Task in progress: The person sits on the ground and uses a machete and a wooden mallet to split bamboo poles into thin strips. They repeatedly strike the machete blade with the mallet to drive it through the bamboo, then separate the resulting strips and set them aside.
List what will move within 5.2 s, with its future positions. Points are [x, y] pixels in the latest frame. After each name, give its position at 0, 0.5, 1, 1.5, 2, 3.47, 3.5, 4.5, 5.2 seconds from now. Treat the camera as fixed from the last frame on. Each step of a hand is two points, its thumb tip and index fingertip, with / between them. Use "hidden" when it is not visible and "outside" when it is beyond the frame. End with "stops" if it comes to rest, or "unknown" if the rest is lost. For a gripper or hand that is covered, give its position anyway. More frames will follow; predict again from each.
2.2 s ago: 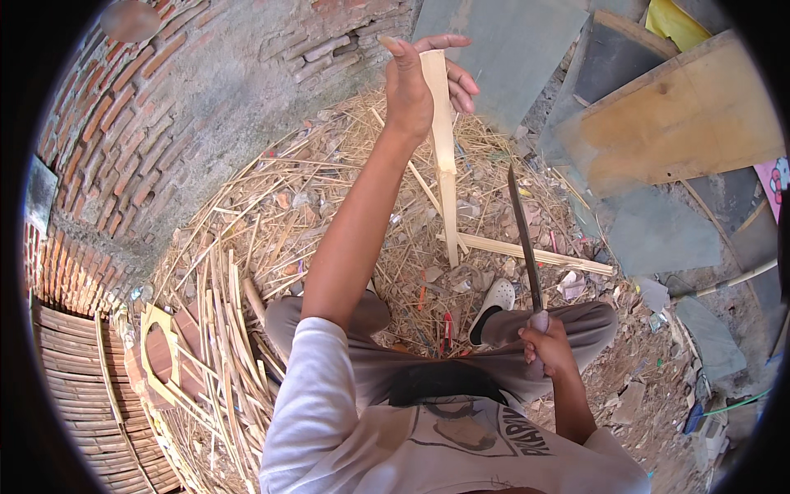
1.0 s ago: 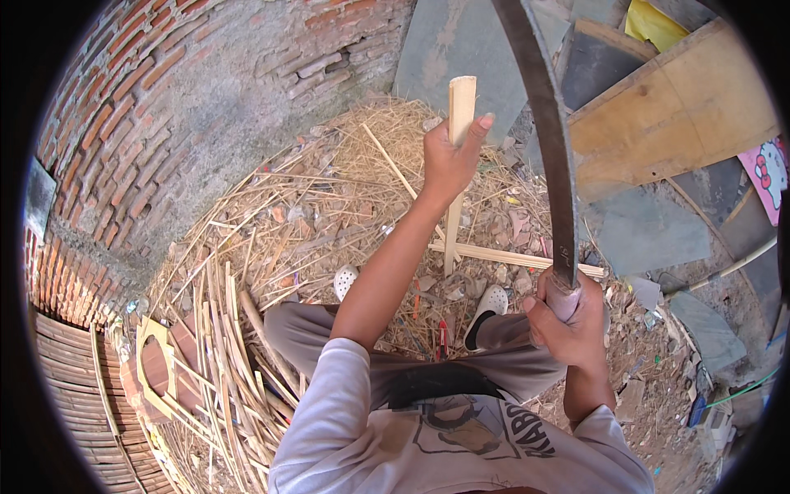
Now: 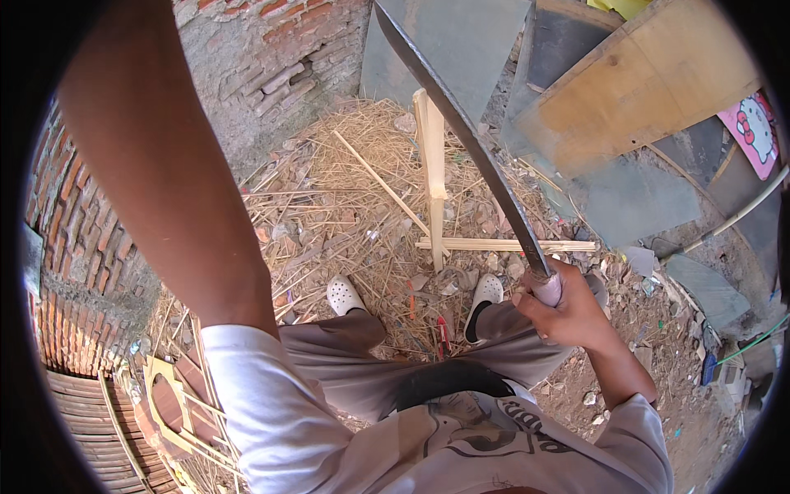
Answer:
machete: [486, 167] [546, 163] [573, 177] [516, 220] [547, 195] [505, 185] [513, 184] [576, 234] [547, 227]
wide bamboo slat: [436, 185] [471, 180] [491, 185] [454, 210] [453, 190] [441, 189] [446, 164] [491, 195] [481, 196]
left hand: [412, 20]/outside [657, 45]/outside [616, 31]/outside [544, 57]/[513, 22] [505, 134]/[492, 35] [440, 171]/[377, 97] [456, 181]/[397, 121] [492, 195]/[494, 181] [483, 192]/[487, 179]
right hand: [526, 298]/[534, 287] [570, 296]/[576, 286] [603, 317]/[614, 302] [537, 373]/[548, 350] [564, 310]/[575, 292] [519, 306]/[526, 296] [525, 300]/[533, 291] [577, 362]/[575, 356] [546, 363]/[545, 353]

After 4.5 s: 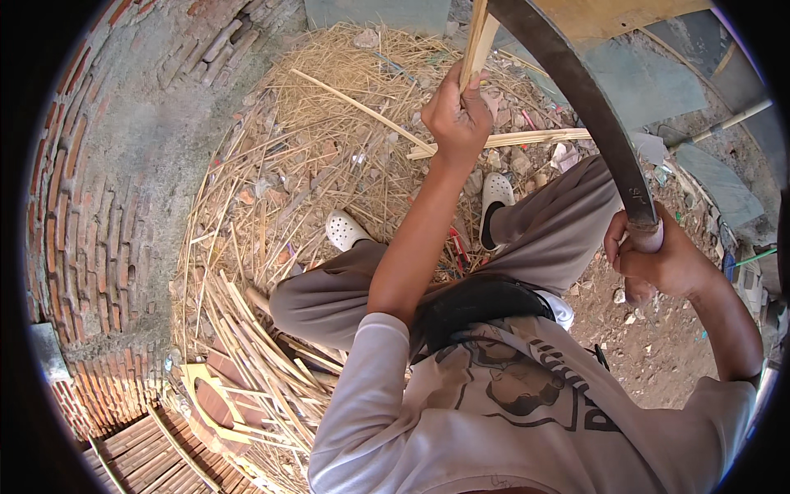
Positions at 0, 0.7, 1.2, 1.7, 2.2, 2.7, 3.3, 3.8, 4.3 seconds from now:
machete: [590, 105] [552, 98] [535, 66] [315, 54] [281, 58] [239, 68] [236, 85] [273, 72] [314, 94]
wide bamboo slat: [469, 77] [457, 79] [517, 52] [410, 46] [402, 41] [377, 64] [377, 65] [391, 54] [400, 58]
wooden club mallet: hidden hidden hidden hidden hidden [619, 106] [592, 92] [650, 20] [679, 26]
left hand: [470, 75]/[469, 59] [458, 73]/[459, 59] [504, 247]/[446, 166] [295, 192]/[286, 209] [242, 206]/[234, 223] [208, 221]/[211, 238] [216, 224]/[216, 247] [244, 211]/[219, 238] [275, 218]/[244, 238]
right hand: [621, 267]/[618, 259] [585, 272]/[582, 260] [478, 157]/[455, 160] [593, 183]/[596, 196] [544, 268]/[559, 259] [610, 153]/[631, 112] [594, 147]/[592, 132] [649, 37]/[648, 34] [658, 59]/[653, 54]

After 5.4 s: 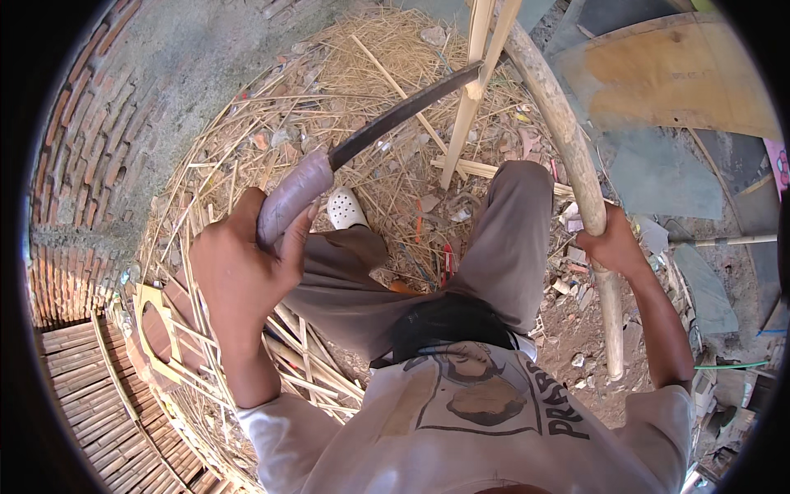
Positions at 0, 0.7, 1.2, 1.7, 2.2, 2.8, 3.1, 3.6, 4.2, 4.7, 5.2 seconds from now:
machete: [383, 123] [385, 135] [396, 135] [414, 138] [409, 145] [460, 128] [476, 129] [496, 151] [472, 163] [487, 159] [460, 192]
wide bamboo slat: [474, 93] [466, 94] [475, 85] [491, 94] [441, 65] [446, 53] [459, 57] [486, 75] [457, 77] [459, 81] [473, 90]
wooden club mallet: [580, 173] [598, 168] [570, 169] [610, 147] [612, 203] hidden hidden hidden hidden hidden hidden
left hand: [314, 212]/[276, 220] [315, 222]/[280, 230] [334, 211]/[298, 220] [354, 220]/[317, 229] [404, 230]/[380, 224] [482, 219]/[468, 214] [504, 227]/[481, 218] [476, 116]/[414, 59] outside outside outside
right hand: [583, 232]/[585, 209] [599, 229]/[599, 205] [573, 245]/[576, 233] [591, 196]/[598, 184] [598, 263]/[604, 255] [585, 253]/[572, 247] [555, 201]/[547, 167] [493, 237]/[489, 237] [460, 278]/[466, 275] [491, 271]/[494, 267] [447, 258]/[450, 259]

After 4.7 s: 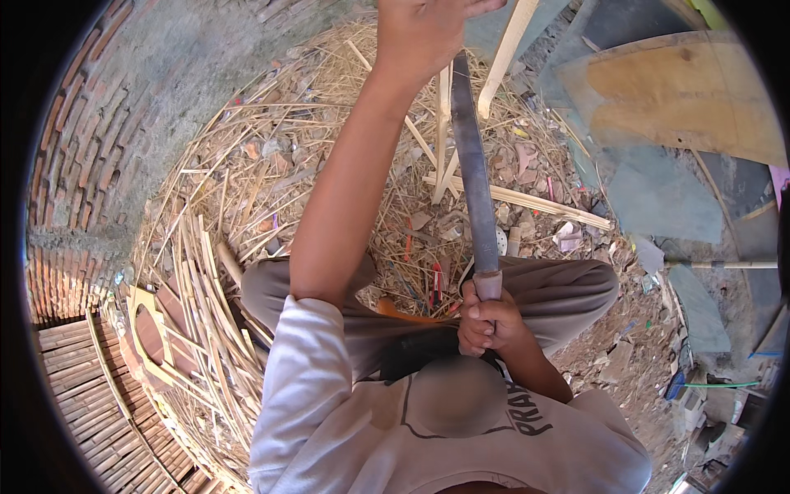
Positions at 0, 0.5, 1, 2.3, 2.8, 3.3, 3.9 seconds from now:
machete: [476, 191] [451, 215] [445, 180] [462, 202] [446, 245] [436, 210] [443, 242]
wide bamboo slat: [444, 114] [457, 130] [420, 113] [447, 129] [444, 141] [412, 110] [398, 110]
right hand: [474, 311]/[477, 305] [434, 283]/[437, 284] [444, 276]/[448, 277] [455, 254]/[465, 261] [445, 266]/[454, 264] [429, 256]/[435, 257] [444, 261]/[448, 259]

